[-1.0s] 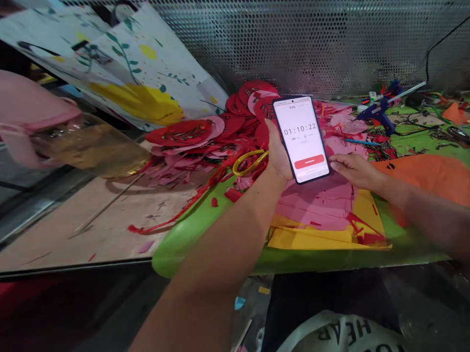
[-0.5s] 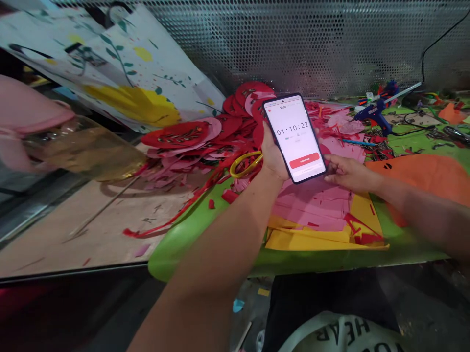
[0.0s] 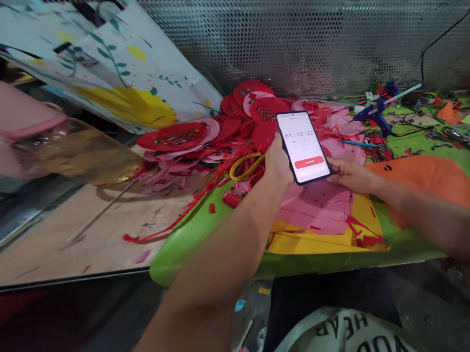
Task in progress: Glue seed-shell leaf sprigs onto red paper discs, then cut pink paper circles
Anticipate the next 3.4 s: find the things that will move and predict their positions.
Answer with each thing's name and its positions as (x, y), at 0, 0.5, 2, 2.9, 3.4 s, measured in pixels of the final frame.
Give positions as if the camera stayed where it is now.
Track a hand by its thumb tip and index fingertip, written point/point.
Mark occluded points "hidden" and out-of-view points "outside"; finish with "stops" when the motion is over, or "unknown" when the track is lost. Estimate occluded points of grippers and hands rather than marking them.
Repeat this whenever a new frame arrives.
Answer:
black smartphone: (303, 148) (304, 145) (313, 143) (314, 143) (320, 147)
left hand: (279, 131)/(298, 127) (287, 133)/(302, 129) (286, 126)/(314, 128) (286, 127)/(315, 126) (296, 130)/(322, 130)
right hand: (324, 182)/(308, 169) (324, 177)/(314, 165) (335, 158)/(327, 150) (330, 166)/(323, 144) (332, 159)/(328, 159)

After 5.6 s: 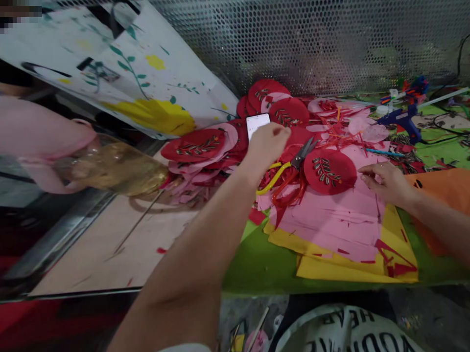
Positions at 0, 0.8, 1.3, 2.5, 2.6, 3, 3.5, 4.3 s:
red paper disc with seed-shell leaf sprig: (330, 171) (330, 166) (345, 182) (359, 181) (364, 189) (366, 197) (357, 203) (357, 203)
left hand: (287, 129)/(284, 136) (315, 154)/(307, 162) (328, 158)/(331, 159) (352, 167)/(354, 174) (362, 177)/(363, 184) (364, 179)/(366, 190) (334, 157)/(325, 141) (275, 157)/(268, 139)
right hand: (361, 177)/(355, 175) (365, 156)/(365, 146) (363, 166)/(366, 168) (353, 180)/(362, 173) (355, 179)/(366, 176) (362, 179)/(376, 187) (373, 166)/(377, 169) unknown

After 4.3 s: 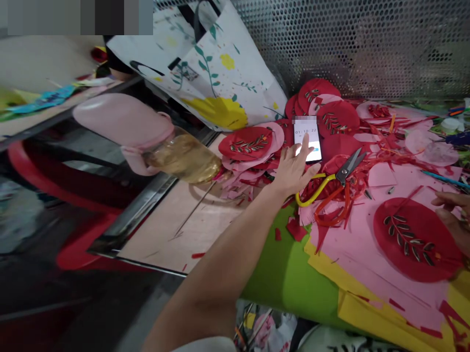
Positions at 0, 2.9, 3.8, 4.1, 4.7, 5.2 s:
left hand: (324, 167)/(317, 146) (292, 129)/(291, 108) (297, 132)/(296, 111) (297, 131)/(292, 109) (307, 137)/(307, 111) (303, 136)/(303, 110)

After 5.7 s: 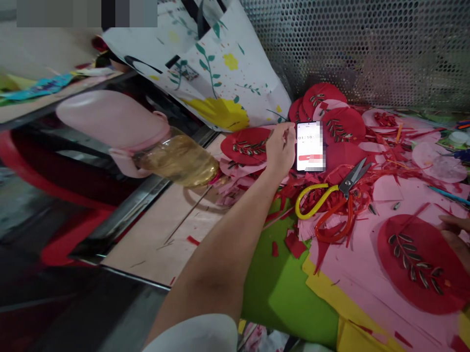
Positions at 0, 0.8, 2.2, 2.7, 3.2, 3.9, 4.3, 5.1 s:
red paper disc with seed-shell leaf sprig: (422, 263) (422, 263) (422, 263) (422, 263) (422, 263) (431, 265) (447, 278) (456, 283)
left hand: (292, 127)/(295, 129) (293, 124)/(284, 147) (403, 192)/(392, 192) (396, 209)/(381, 200) (388, 208)/(380, 201) (398, 214)/(394, 207) (404, 215)/(406, 213) (408, 224)/(415, 216)
right hand: (445, 234)/(440, 222) (444, 234)/(439, 223) (436, 222)/(429, 213) (428, 214)/(420, 205) (424, 213)/(422, 206) (428, 213)/(410, 202) (425, 209)/(407, 198) (427, 206)/(412, 201)

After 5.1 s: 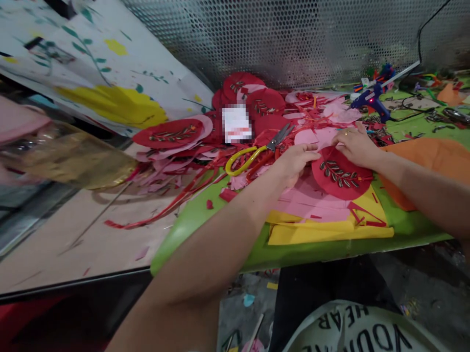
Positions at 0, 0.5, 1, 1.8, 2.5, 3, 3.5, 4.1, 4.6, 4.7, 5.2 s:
red paper disc with seed-shell leaf sprig: (342, 173) (327, 171) (323, 159) (322, 135) (324, 132) (321, 129) (313, 122) (310, 123) (326, 135) (323, 133) (315, 130)
left hand: (320, 157)/(322, 149) (319, 154)/(317, 142) (312, 142)/(302, 119) (307, 137)/(308, 133) (312, 147)/(313, 144) (310, 144)/(311, 138) (301, 138)/(302, 132) (300, 137)/(299, 132) (311, 145)/(313, 141) (308, 143)/(311, 139) (309, 130)/(306, 129)
right hand: (338, 145)/(331, 147) (335, 140)/(325, 136) (339, 129)/(334, 113) (339, 126)/(337, 127) (341, 123)/(342, 125) unknown

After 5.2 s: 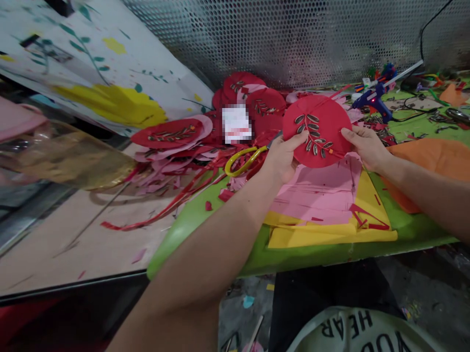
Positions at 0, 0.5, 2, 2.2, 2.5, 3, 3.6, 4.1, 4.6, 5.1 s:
red paper disc with seed-shell leaf sprig: (317, 130) (329, 142) (335, 141) (331, 141) (320, 134) (329, 145) (333, 150) (324, 143) (335, 158) (331, 173)
left hand: (310, 130)/(308, 129) (332, 142)/(326, 139) (335, 146)/(326, 159) unknown
right hand: (337, 126)/(333, 130) (329, 143)/(321, 131) (339, 129)/(337, 135) (340, 129)/(339, 135) (341, 125)/(340, 131) (334, 136)/(326, 133) (331, 136)/(333, 141) (343, 118)/(342, 121) (339, 125)/(341, 126) (335, 135)/(329, 138)

